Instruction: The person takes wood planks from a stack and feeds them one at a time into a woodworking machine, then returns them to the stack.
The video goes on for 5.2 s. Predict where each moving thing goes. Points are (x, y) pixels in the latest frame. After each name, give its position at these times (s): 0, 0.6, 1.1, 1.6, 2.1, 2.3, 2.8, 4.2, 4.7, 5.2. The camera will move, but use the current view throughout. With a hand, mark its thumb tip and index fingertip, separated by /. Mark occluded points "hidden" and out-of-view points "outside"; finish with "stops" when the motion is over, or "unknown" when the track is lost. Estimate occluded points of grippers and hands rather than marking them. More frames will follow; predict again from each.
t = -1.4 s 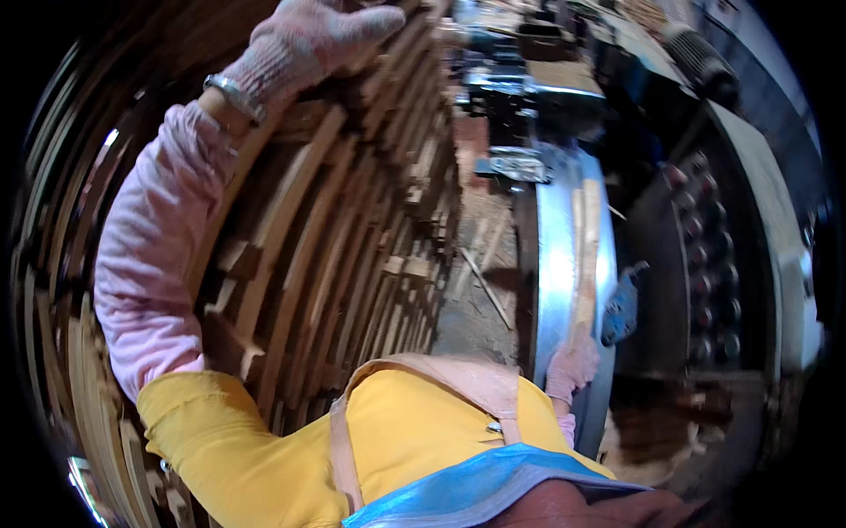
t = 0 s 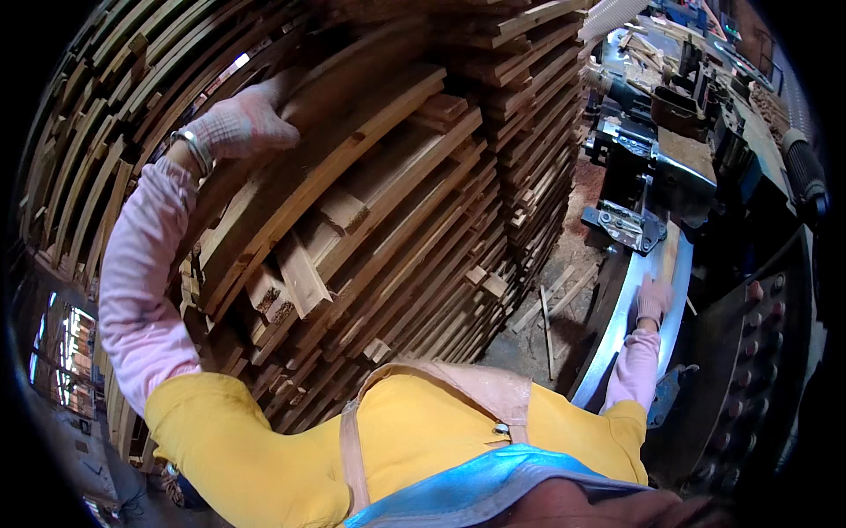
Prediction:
wood plank: (337, 73) (579, 188) (659, 286) (643, 287) (668, 261) (670, 253) (675, 232) hidden hidden hidden
wood plank: (350, 77) (606, 196) (705, 281) (658, 283) (710, 241) (702, 224) (653, 316) (666, 247) hidden hidden
wood plank: hidden hidden hidden hidden hidden hidden (315, 97) (653, 320) (659, 292) (663, 279)
wood plank: hidden hidden hidden hidden hidden hidden hidden (471, 218) (468, 227) (506, 242)
left hand: (288, 131)/(297, 92) (585, 255)/(613, 271) (588, 168)/(628, 156) (303, 77)/(304, 59) (296, 102)/(292, 84) (293, 107)/(289, 88) (290, 125)/(287, 115) (492, 234)/(494, 201) (453, 250)/(460, 221) (465, 235)/(473, 224)
right hand: (650, 276)/(662, 267) (564, 350)/(618, 304) (651, 347)/(681, 345) (631, 356)/(657, 337) (668, 305)/(688, 304) (666, 279)/(683, 277) (613, 383)/(631, 372) (606, 398)/(633, 389) (622, 364)/(646, 355) (636, 338)/(650, 336)

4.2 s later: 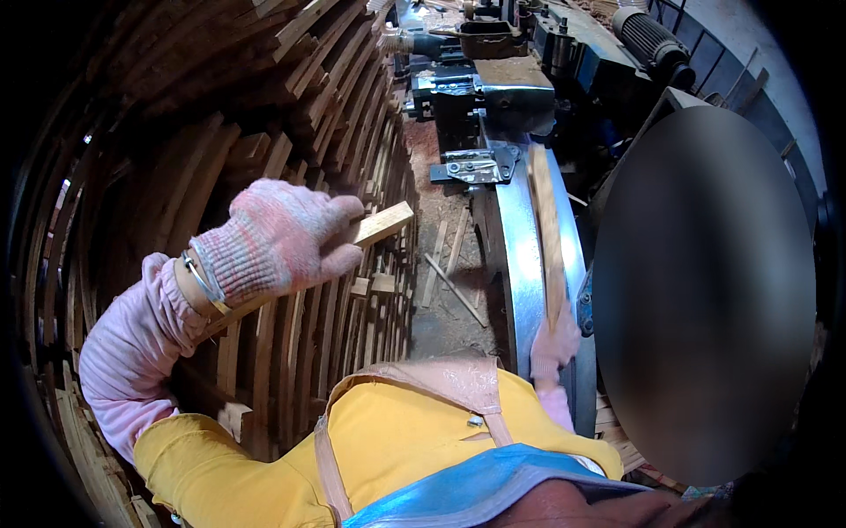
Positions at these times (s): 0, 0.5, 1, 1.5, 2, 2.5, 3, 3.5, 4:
wood plank: (549, 235) (541, 208) (538, 195) hidden hidden hidden hidden hidden hidden
wood plank: (324, 251) (327, 261) (369, 254) (366, 107) (539, 228) hidden hidden hidden hidden
wood plank: hidden hidden hidden hidden (201, 186) (223, 224) (545, 241) (526, 170) (526, 170)
wood plank: hidden hidden hidden hidden hidden hidden (188, 163) (281, 232) (534, 234)
left hand: (352, 256)/(338, 220) (324, 292)/(316, 258) (328, 270)/(329, 255) (426, 212)/(422, 200) (210, 215)/(216, 137) (382, 225)/(380, 216) (196, 200)/(202, 125) (339, 190)/(344, 173) (370, 196)/(396, 151)
right hand: (545, 322)/(565, 301) (541, 286)/(559, 267) (541, 257)/(553, 248) (434, 273)/(424, 251) (540, 303)/(552, 288) (437, 246)/(415, 181) (541, 315)/(557, 297) (450, 200)/(455, 133) (533, 325)/(560, 304)

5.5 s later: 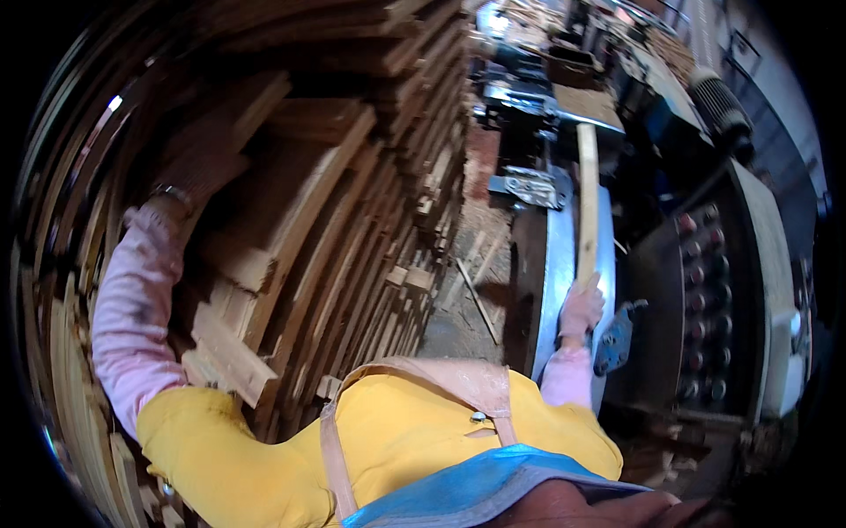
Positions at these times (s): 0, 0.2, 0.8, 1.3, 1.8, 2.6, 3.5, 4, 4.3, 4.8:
wood plank: (588, 205) (579, 286) (587, 207) (598, 187) hidden hidden hidden hidden hidden hidden
wood plank: (238, 132) (245, 121) (308, 149) (566, 262) (591, 167) (588, 223) (584, 194) (584, 194) (584, 194) hidden
wood plank: hidden hidden hidden hidden hidden (326, 129) (589, 247) (580, 205) (579, 264) (583, 201)
wood plank: hidden hidden hidden hidden hidden hidden hidden hidden (135, 161) (244, 77)
left hand: (228, 158)/(223, 112) (227, 161)/(228, 105) (409, 166)/(413, 154) (474, 195)/(503, 180) (271, 90)/(284, 43) (308, 172)/(322, 104) (413, 138)/(446, 106) (164, 123)/(150, 90) (113, 186)/(109, 171) (177, 112)/(181, 90)
right hand: (573, 281)/(595, 272) (559, 358)/(578, 349) (556, 240)/(568, 224) (543, 353)/(570, 339) (581, 239)/(604, 230) (575, 277)/(588, 264) (573, 323)/(597, 313) (573, 291)/(592, 277) (565, 346)/(583, 335) (559, 221)/(577, 203)

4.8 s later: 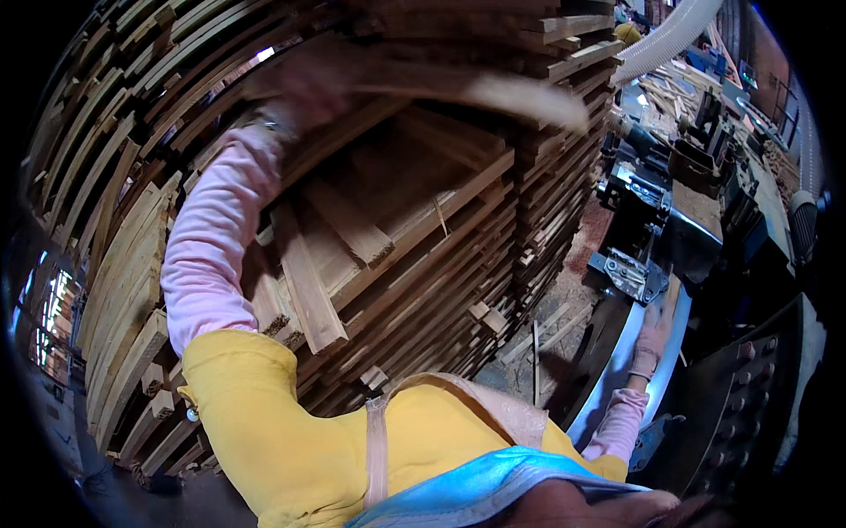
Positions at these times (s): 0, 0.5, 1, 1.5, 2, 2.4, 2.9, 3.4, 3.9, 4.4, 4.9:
wood plank: (668, 301) (672, 283) hidden hidden hidden hidden hidden hidden hidden hidden hidden
wood plank: (423, 84) (626, 284) (662, 328) (685, 290) (685, 290) (685, 290) (685, 290) hidden hidden hidden hidden
wood plank: hidden hidden (286, 102) (471, 112) (624, 383) (693, 292) (636, 373) (672, 304) (674, 284) stops
wood plank: hidden hidden hidden hidden hidden hidden (354, 118) (473, 161) (635, 320) (679, 279) (633, 385)
left hand: (347, 86)/(356, 70) (407, 83)/(416, 53) (255, 128)/(253, 107) (386, 88)/(418, 59) (578, 176)/(619, 174) (496, 112)/(540, 85) (350, 134)/(362, 90) (482, 180)/(504, 147) (587, 236)/(626, 233) (498, 135)/(529, 109) (335, 130)/(350, 100)
right hand: (641, 312)/(662, 300) (588, 384)/(615, 366) (639, 384)/(648, 381) (612, 244)/(640, 198) (576, 440)/(610, 430) (656, 346)/(679, 345) (595, 435)/(611, 426) (636, 324)/(648, 318) (578, 418)/(614, 405) (650, 350)/(672, 341) (583, 450)/(608, 440)

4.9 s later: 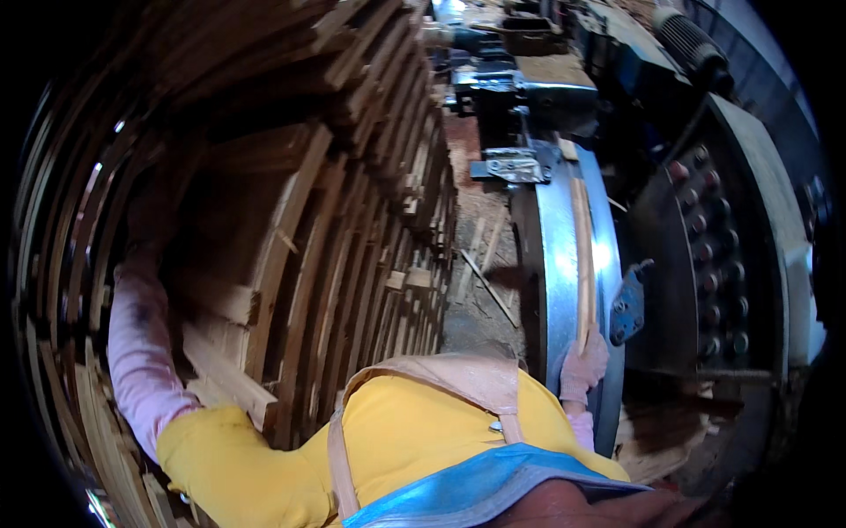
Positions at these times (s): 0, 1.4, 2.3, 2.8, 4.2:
wood plank: (584, 261) (572, 178) hidden hidden hidden
wood plank: (178, 178) (590, 157) (583, 192) (582, 167) hidden
wood plank: hidden hidden (233, 155) (489, 158) (585, 198)
left hand: (174, 204)/(171, 168) (295, 123)/(319, 65) (210, 194)/(212, 151) (446, 157)/(493, 140) (181, 213)/(174, 181)
right hand: (576, 341)/(594, 320) (582, 228)/(603, 216) (582, 240)/(588, 230) (515, 283)/(539, 238) (583, 254)/(593, 247)

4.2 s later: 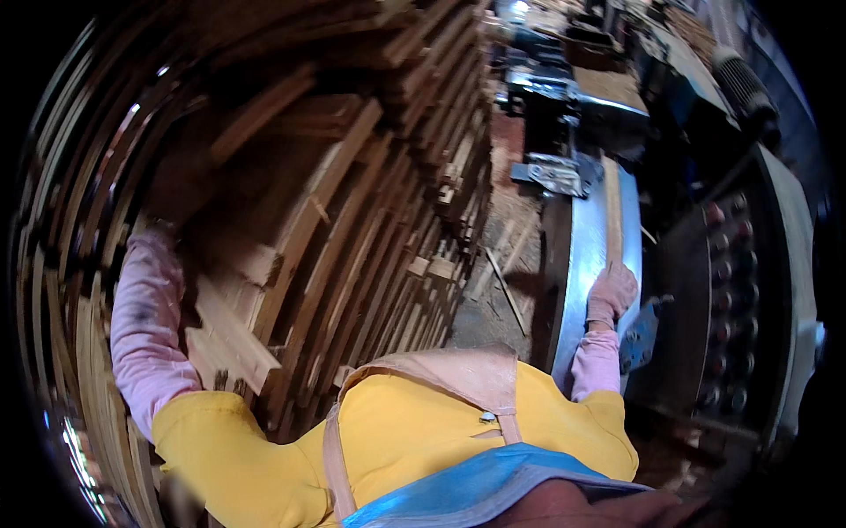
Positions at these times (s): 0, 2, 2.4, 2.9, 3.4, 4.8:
wood plank: (238, 135) (609, 216) (612, 201) hidden hidden hidden
wood plank: hidden (219, 154) (379, 133) (607, 265) (615, 160) (618, 178)
left hand: (210, 176)/(206, 144) (191, 200)/(187, 167) (380, 132)/(408, 104) (366, 72)/(401, 36) (268, 119)/(284, 91) (468, 64)/(462, 8)
right hand: (603, 271)/(614, 265) (604, 283)/(610, 274) (519, 234)/(533, 182) (583, 356)/(605, 343) (602, 236)/(621, 223) (563, 331)/(598, 311)

